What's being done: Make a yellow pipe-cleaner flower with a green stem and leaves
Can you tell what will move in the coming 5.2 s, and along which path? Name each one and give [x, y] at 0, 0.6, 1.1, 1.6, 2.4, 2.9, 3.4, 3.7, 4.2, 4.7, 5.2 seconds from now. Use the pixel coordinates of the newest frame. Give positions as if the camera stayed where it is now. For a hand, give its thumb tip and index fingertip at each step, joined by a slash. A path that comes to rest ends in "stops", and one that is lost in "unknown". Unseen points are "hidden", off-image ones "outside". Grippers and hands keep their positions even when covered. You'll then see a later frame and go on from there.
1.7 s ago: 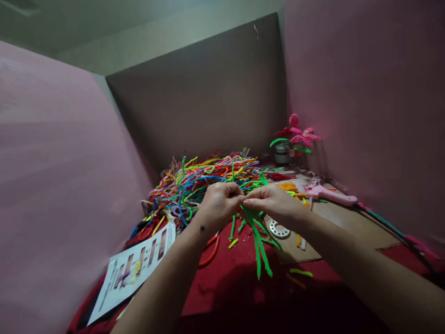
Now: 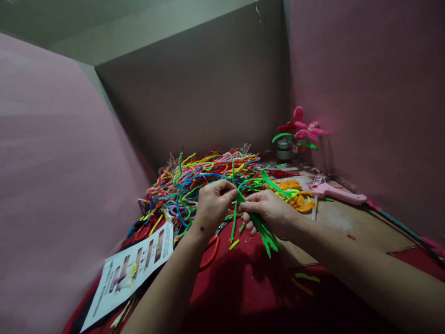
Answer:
folded green pipe-cleaner leaf: [257, 221] [255, 220] [245, 212] [246, 215] [245, 216] [246, 217] [245, 218] [245, 216] [243, 216] [242, 212] [241, 204]
left hand: [238, 191]/[238, 195] [238, 188]/[236, 192] [231, 184]/[226, 190] [236, 194]/[238, 195] [243, 199]/[236, 211] [233, 192]/[231, 194] unknown
right hand: [239, 206]/[240, 210] [240, 208]/[240, 212] [243, 215]/[242, 221] [245, 217]/[243, 222] [240, 215]/[240, 220] [243, 220]/[242, 225] [243, 224]/[242, 228] [243, 220]/[243, 224] [242, 222]/[243, 229] [245, 221]/[244, 225] [246, 219]/[244, 223]

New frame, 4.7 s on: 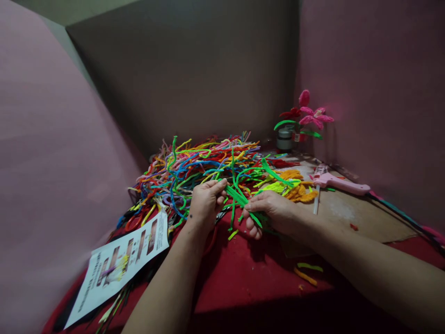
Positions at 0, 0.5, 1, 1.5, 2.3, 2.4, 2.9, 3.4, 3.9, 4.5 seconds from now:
folded green pipe-cleaner leaf: [242, 201] [241, 193] [242, 197] [254, 208] [252, 213] [252, 212] [250, 199] [246, 196] [257, 208] [247, 192]
left hand: [229, 180]/[226, 187] [250, 191]/[239, 204] [239, 183]/[233, 191] [249, 201]/[256, 199] [247, 215]/[241, 228] [245, 215]/[239, 226] [243, 201]/[242, 214] [242, 197]/[240, 210] [248, 214]/[249, 225] [245, 191]/[249, 200]
right hand: [245, 210]/[244, 215] [247, 208]/[245, 212] [246, 207]/[246, 212] [250, 210]/[250, 214] [257, 221]/[262, 229] [257, 219]/[264, 227] [264, 174]/[258, 178] [252, 190]/[252, 195] [254, 205]/[254, 207] [250, 194]/[249, 199]

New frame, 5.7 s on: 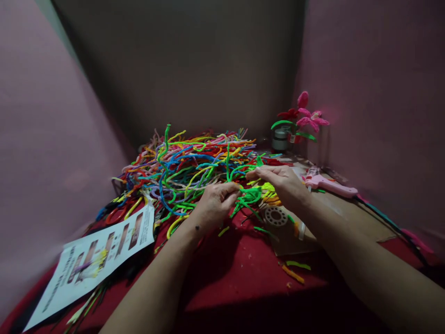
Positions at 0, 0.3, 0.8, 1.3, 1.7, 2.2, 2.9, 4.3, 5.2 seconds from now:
folded green pipe-cleaner leaf: [245, 193] [241, 196] [240, 202] [227, 171] [226, 179] [229, 184] [226, 187] [255, 154] [263, 168]
long green pipe cleaner: hidden hidden hidden hidden hidden hidden [226, 189] [226, 189] [214, 175]
long green pipe cleaner: hidden hidden hidden hidden hidden hidden hidden [233, 185] [208, 165]
left hand: [239, 194]/[242, 200] [239, 195]/[241, 202] [236, 206]/[232, 217] [234, 177]/[231, 185] [242, 185]/[235, 195] [228, 172]/[228, 176] [216, 168]/[216, 175] [221, 176]/[221, 180] [219, 173]/[217, 181]
right hand: [252, 178]/[245, 181] [244, 195]/[242, 197] [243, 208]/[251, 215] [245, 184]/[247, 192] [241, 196]/[247, 203] [242, 201]/[249, 205] [239, 201]/[248, 208] [265, 171]/[262, 177] [250, 184]/[243, 186]

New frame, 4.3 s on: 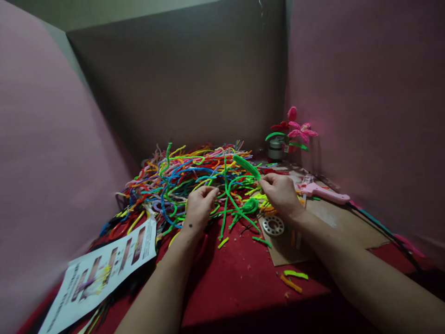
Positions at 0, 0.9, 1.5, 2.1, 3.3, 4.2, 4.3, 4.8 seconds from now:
folded green pipe-cleaner leaf: [248, 168] [256, 181] stops
long green pipe cleaner: [226, 199] [212, 188] [244, 206] [247, 211] [249, 196] [254, 206] stops
long green pipe cleaner: [232, 197] [207, 179] [238, 211] [243, 211] [248, 197] [247, 205] [249, 209] [250, 202]
left hand: [220, 188]/[220, 192] [217, 185]/[216, 194] [247, 211]/[235, 220] [249, 218]/[241, 228] [242, 204]/[241, 212] [248, 202]/[253, 213] [252, 206]/[255, 217] [256, 206]/[259, 216]
right hand: [261, 182]/[258, 188] [247, 195]/[241, 196] [237, 170]/[235, 175] [258, 158]/[257, 159] [291, 142]/[295, 146] [262, 156]/[261, 158] stops

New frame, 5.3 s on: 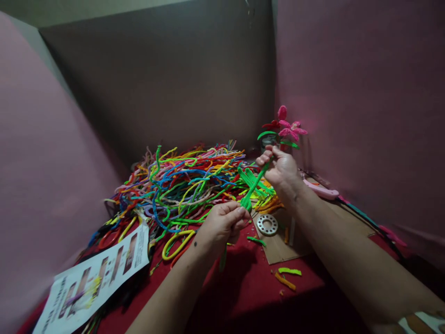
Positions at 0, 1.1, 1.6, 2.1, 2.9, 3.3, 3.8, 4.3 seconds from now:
long green pipe cleaner: [248, 198] [224, 190] [234, 179] [238, 181] [272, 133] [227, 181] [223, 186] [221, 193]
long green pipe cleaner: [246, 199] [220, 190] [184, 182] [196, 179] [200, 191] [203, 192] [211, 187] [212, 190]
left hand: [246, 207]/[246, 217] [225, 196]/[223, 200] [192, 187]/[187, 189] [200, 185]/[199, 188] [206, 193]/[202, 195] [220, 197]/[221, 201] [223, 197]/[224, 196] [224, 196]/[224, 197]
right hand: [272, 147]/[272, 148] [225, 191]/[230, 194] [235, 181]/[239, 180] [237, 176]/[240, 175] [268, 145]/[274, 141] [220, 197]/[224, 190] [222, 194]/[226, 189] [221, 194]/[225, 194]

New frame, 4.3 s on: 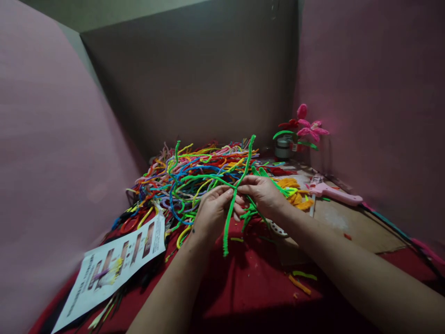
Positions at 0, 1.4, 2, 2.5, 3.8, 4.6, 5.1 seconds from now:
long green pipe cleaner: [236, 188] [241, 193] [247, 187] [249, 184] [249, 178] [232, 194] [240, 173]
long green pipe cleaner: [228, 185] [224, 195] [238, 191] [242, 190] [249, 178] [232, 194] [237, 172]
left hand: [240, 192]/[240, 193] [237, 194]/[237, 207] [247, 200]/[238, 182] [235, 201]/[240, 198] [227, 195]/[229, 199] [210, 203]/[206, 213] [241, 185]/[242, 187]
right hand: [237, 189]/[240, 190] [235, 200]/[235, 211] [238, 185]/[233, 196] [237, 183]/[242, 205] [279, 143]/[280, 162] [256, 189]/[256, 199] [242, 176]/[252, 184]

